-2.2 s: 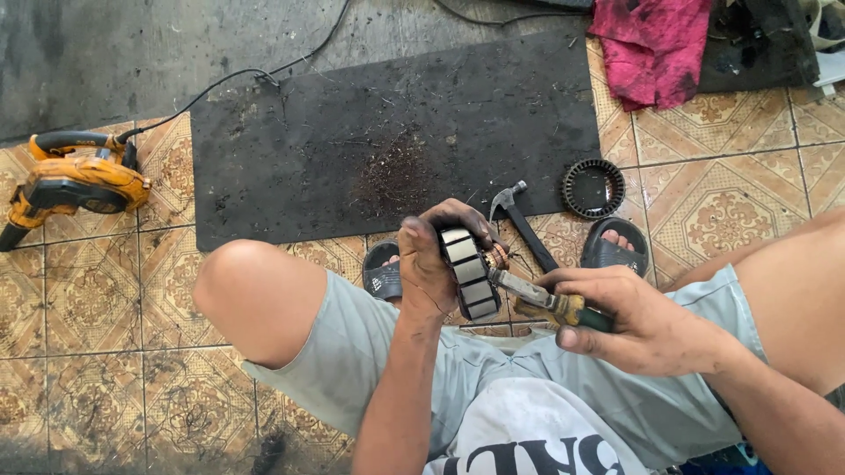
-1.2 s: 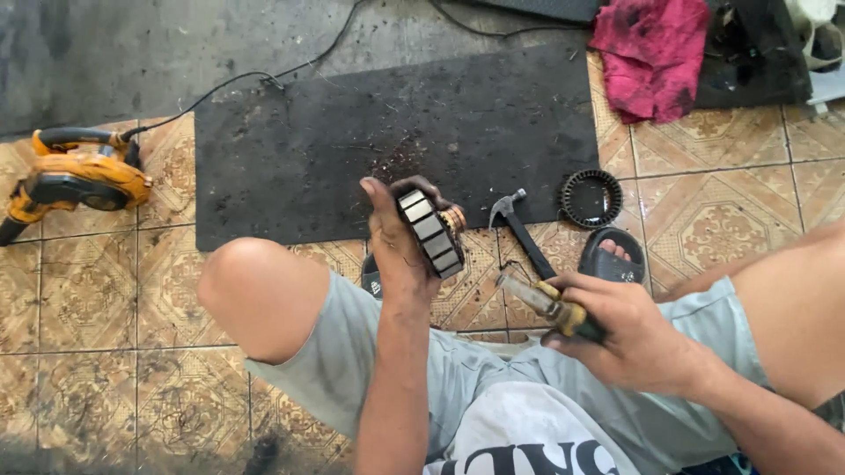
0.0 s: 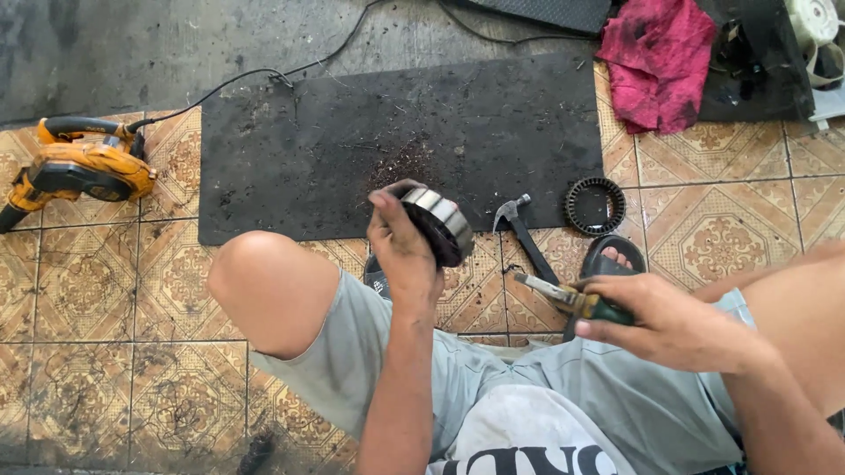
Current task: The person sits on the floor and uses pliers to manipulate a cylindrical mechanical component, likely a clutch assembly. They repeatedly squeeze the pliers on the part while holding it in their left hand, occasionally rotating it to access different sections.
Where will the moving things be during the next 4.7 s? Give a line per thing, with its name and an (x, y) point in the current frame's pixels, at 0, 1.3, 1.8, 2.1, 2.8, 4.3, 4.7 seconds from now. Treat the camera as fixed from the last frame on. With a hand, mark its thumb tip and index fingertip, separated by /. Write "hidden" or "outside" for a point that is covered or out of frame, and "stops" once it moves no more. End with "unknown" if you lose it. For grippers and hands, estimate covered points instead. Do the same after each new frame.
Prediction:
cylindrical metal motor rotor: (437, 226) (505, 230) (488, 220) (478, 215) (488, 221) (526, 257) (535, 254)
pliers with yellow and green handles: (576, 302) (570, 253) (553, 266) (553, 264) (574, 250) (580, 291) (634, 234)
left hand: (383, 197)/(420, 188) (465, 195)/(493, 214) (449, 180)/(476, 198) (459, 192)/(452, 192) (460, 175)/(470, 195) (536, 202)/(529, 219) (557, 260)/(523, 225)
right hand: (574, 327)/(605, 326) (551, 273)/(575, 267) (538, 281)/(558, 275) (541, 286)/(559, 276) (558, 275)/(575, 256) (574, 313)/(593, 325) (651, 240)/(637, 254)

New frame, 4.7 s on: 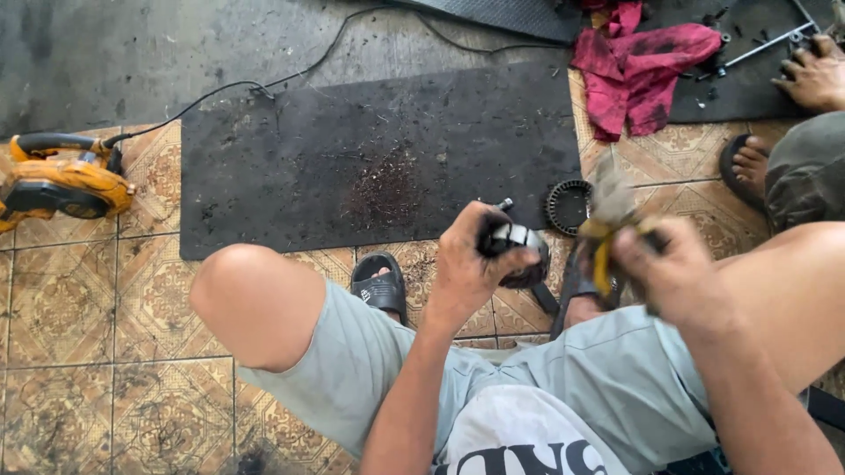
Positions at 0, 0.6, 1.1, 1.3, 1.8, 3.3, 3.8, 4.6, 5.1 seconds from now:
cylindrical metal motor rotor: (516, 253) (405, 207) (495, 231) (536, 290) (537, 279) (485, 248) (468, 234) (462, 231) (489, 246)
pliers with yellow and green handles: (610, 231) (794, 215) (608, 169) (479, 117) (411, 114) (587, 205) (535, 331) (596, 280) (565, 283)
left hand: (537, 258)/(504, 226) (370, 185)/(361, 213) (516, 219)/(470, 216) (547, 266)/(517, 269) (540, 250)/(521, 261) (468, 205)/(475, 220) (449, 201)/(458, 223) (426, 197)/(445, 204) (474, 208)/(480, 226)
right hand: (626, 236)/(614, 251) (831, 195)/(811, 170) (589, 187)/(611, 215) (472, 151)/(525, 155) (432, 139)/(449, 131) (567, 220)/(583, 256) (540, 353)/(553, 340) (598, 310)/(607, 304) (567, 300)/(598, 304)

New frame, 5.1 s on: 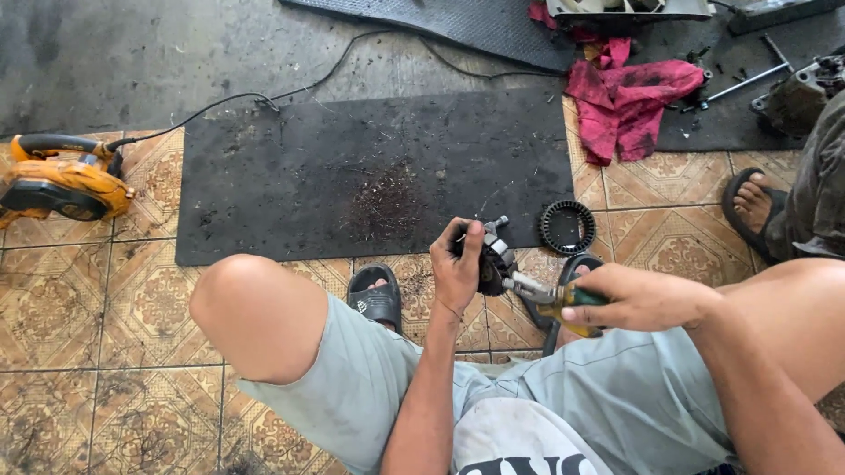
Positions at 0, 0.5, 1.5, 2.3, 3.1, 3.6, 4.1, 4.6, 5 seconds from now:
cylindrical metal motor rotor: (490, 261) (478, 254) (486, 256) (483, 253) (461, 250) (512, 275) (477, 256) (481, 261) (496, 267)
pliers with yellow and green handles: (561, 300) (537, 312) (560, 276) (548, 296) (539, 304) (573, 257) (535, 308) (538, 301) (557, 279)
left hand: (477, 225)/(482, 242) (471, 217)/(476, 235) (493, 224)/(484, 241) (462, 221)/(471, 232) (437, 208)/(456, 230) (526, 242)/(513, 249) (457, 222)/(467, 237) (472, 236)/(477, 246) (494, 249)/(493, 253)
right hand: (564, 316)/(593, 320) (538, 333)/(555, 332) (559, 302)/(561, 310) (549, 308)/(585, 322) (541, 331)/(553, 319) (565, 276)/(581, 296) (535, 329)/(554, 337) (525, 312)/(552, 332) (565, 284)/(573, 308)

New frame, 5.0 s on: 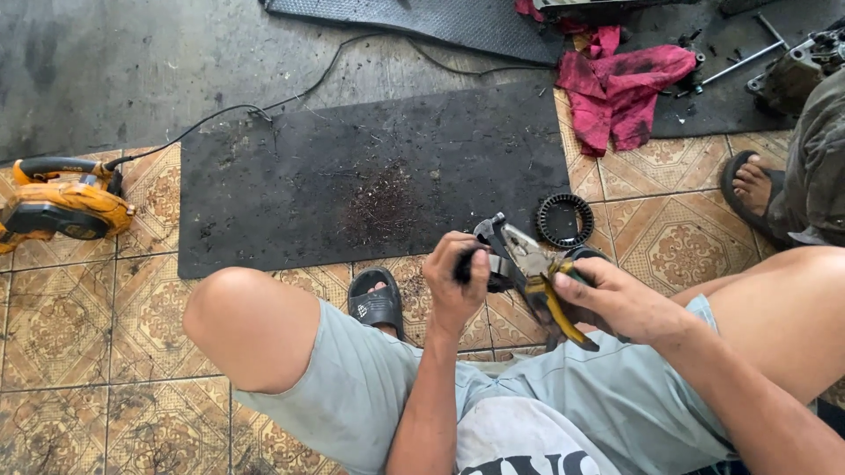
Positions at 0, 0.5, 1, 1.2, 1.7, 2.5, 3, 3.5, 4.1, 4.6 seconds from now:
cylindrical metal motor rotor: (486, 269) (459, 258) (469, 281) (469, 289) (470, 286) (437, 257) stops
pliers with yellow and green handles: (547, 278) (555, 325) (532, 318) (533, 327) (535, 320) (533, 318) (519, 303) (530, 333) (531, 330) (531, 326)
left hand: (482, 251)/(482, 255) (432, 228)/(444, 231) (442, 255)/(456, 261) (446, 271)/(457, 270) (446, 264)/(458, 268) (408, 228)/(423, 248) (389, 231)/(420, 235) (396, 231)/(427, 233) (402, 237)/(425, 234) (398, 238)/(426, 234)
right hand: (555, 283)/(564, 307) (556, 348)/(584, 344) (538, 305)/(557, 335) (545, 310)/(568, 337) (523, 322)/(554, 351) (528, 329)/(557, 351) (514, 320)/(549, 324) (544, 344)/(554, 334) (540, 344)/(563, 330) (541, 334)/(552, 326)

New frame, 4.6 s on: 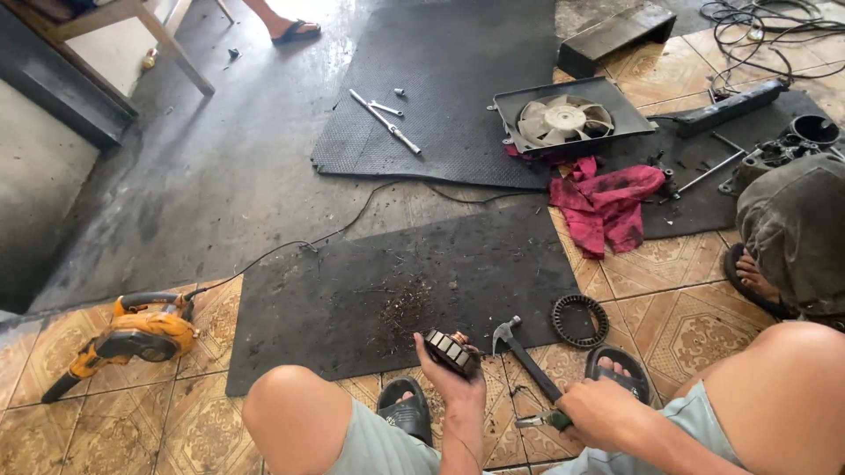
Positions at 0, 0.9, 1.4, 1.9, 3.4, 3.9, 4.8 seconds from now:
cylindrical metal motor rotor: (452, 354) (462, 358) (469, 358) (463, 349) (448, 348) (488, 344) (493, 350)
pliers with yellow and green handles: (552, 420) (520, 405) (518, 402) (511, 389) (505, 384) (531, 360) (526, 373)
left hand: (418, 336)/(442, 332) (425, 330)/(458, 337) (438, 332)/(467, 339) (428, 323)/(452, 351) (417, 358)/(421, 354) (505, 346)/(478, 331) (494, 350)/(485, 336)
right hand: (562, 428)/(573, 419) (519, 420)/(549, 429) (514, 419)/(545, 433) (510, 408)/(533, 416) (515, 370)/(501, 407) (527, 351)/(529, 384) (521, 377)/(531, 405)

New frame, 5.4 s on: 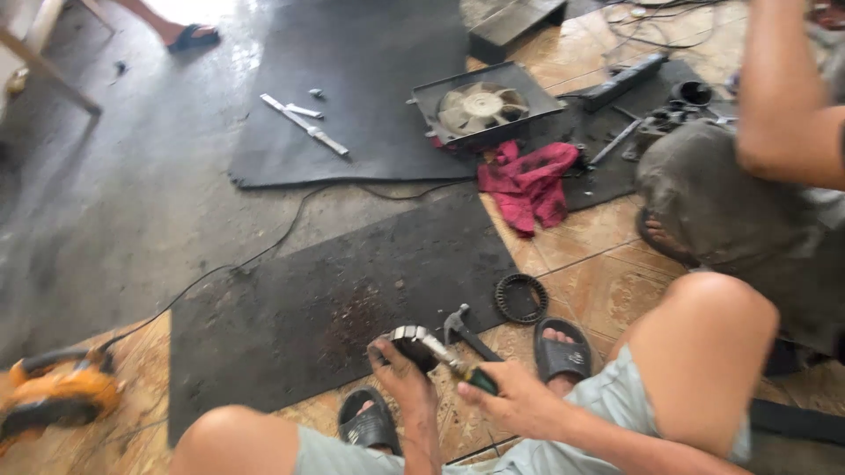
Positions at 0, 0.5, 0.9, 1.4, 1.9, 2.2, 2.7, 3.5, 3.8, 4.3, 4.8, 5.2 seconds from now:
cylindrical metal motor rotor: (415, 347) (402, 353) (405, 370) (406, 382) (405, 369) (393, 368) (399, 368) (398, 367) (392, 366) (422, 366) (408, 374) (402, 382)
pliers with yellow and green handles: (466, 372) (466, 380) (470, 414) (460, 416) (461, 440) (470, 390) (451, 418) (463, 397) (459, 389) (475, 365) (474, 371) (480, 410)
left hand: (380, 344)/(378, 341) (352, 354)/(382, 341) (361, 359)/(387, 358) (360, 369)/(393, 367) (363, 358)/(386, 356) (364, 361)/(383, 352) (356, 359)/(389, 346) (348, 365)/(382, 360) (337, 371)/(370, 363) (391, 343)/(408, 354) (371, 355)/(394, 358) (369, 364)/(392, 364)
right hand: (457, 389)/(485, 403) (477, 376)/(467, 398) (482, 406)/(480, 422) (466, 419)/(476, 454) (463, 470)/(483, 446) (465, 413)/(488, 428) (461, 427)/(481, 438) (460, 419)/(470, 413) (458, 413)/(466, 402) (472, 381)/(493, 402) (478, 387)/(490, 399) (496, 402)/(501, 418)

